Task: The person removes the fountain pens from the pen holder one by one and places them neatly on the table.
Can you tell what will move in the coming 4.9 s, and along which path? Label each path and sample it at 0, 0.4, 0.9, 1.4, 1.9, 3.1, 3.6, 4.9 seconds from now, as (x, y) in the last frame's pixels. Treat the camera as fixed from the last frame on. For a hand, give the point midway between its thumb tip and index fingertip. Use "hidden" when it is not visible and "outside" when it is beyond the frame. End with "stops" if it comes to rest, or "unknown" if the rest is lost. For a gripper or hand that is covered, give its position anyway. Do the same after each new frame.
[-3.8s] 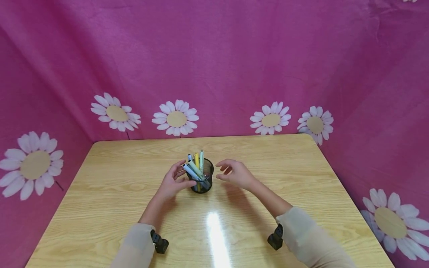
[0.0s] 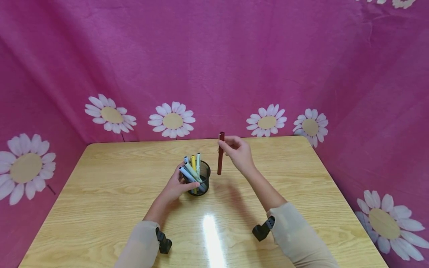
dark red fountain pen: (221, 154) (228, 155) (234, 160) (235, 165) (234, 169) (232, 178) (233, 180) (234, 183)
right hand: (222, 141) (229, 141) (234, 145) (235, 150) (235, 155) (232, 163) (232, 166) (231, 169)

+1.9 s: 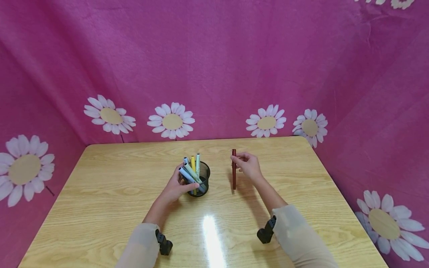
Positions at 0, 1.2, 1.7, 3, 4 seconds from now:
dark red fountain pen: (234, 170) (232, 179) (232, 181) stops
right hand: (234, 155) (232, 164) (232, 167) stops

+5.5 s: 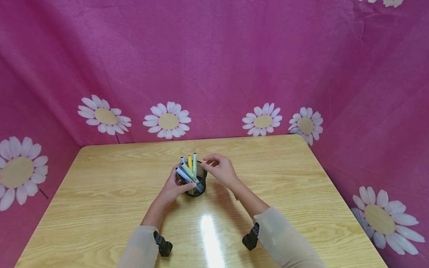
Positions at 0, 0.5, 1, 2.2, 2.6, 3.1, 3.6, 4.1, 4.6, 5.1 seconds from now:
mint green fountain pen: (191, 175) (191, 175) (191, 175) (189, 173) (190, 172) (189, 172) (194, 173) (196, 165) (200, 157) (205, 154)
right hand: (206, 161) (196, 162) (192, 164) (190, 167) (190, 167) (190, 166) (195, 160) (198, 151) (203, 141) (209, 138)

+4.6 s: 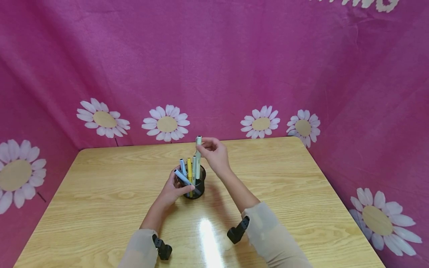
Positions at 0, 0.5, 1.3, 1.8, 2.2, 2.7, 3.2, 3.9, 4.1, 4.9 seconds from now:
mint green fountain pen: (198, 159) (204, 156) (214, 157) (221, 160) (226, 163) (234, 165) (239, 169) (240, 175) (240, 176) (237, 180)
right hand: (202, 143) (207, 140) (216, 141) (222, 144) (227, 147) (234, 150) (238, 153) (239, 159) (239, 160) (235, 164)

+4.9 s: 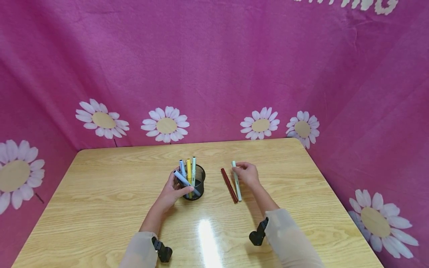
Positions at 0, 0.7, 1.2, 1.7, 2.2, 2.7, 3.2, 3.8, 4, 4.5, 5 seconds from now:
right hand: (235, 165) (233, 169) (231, 170) (231, 170) (230, 170) (232, 169) (231, 165) (221, 162) (216, 162) (204, 165) (193, 169)

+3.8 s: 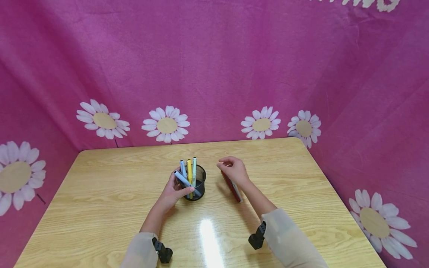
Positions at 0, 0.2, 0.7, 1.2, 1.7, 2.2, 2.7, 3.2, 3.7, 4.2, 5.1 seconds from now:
light blue fountain pen: (186, 182) (186, 182) (186, 182) (186, 182) (186, 182) (185, 182) (183, 179) (183, 179) (183, 180) (187, 177) (194, 166)
right hand: (221, 162) (217, 162) (204, 165) (193, 169) (186, 172) (183, 173) (183, 174) (183, 175) (183, 174) (186, 166) (194, 151)

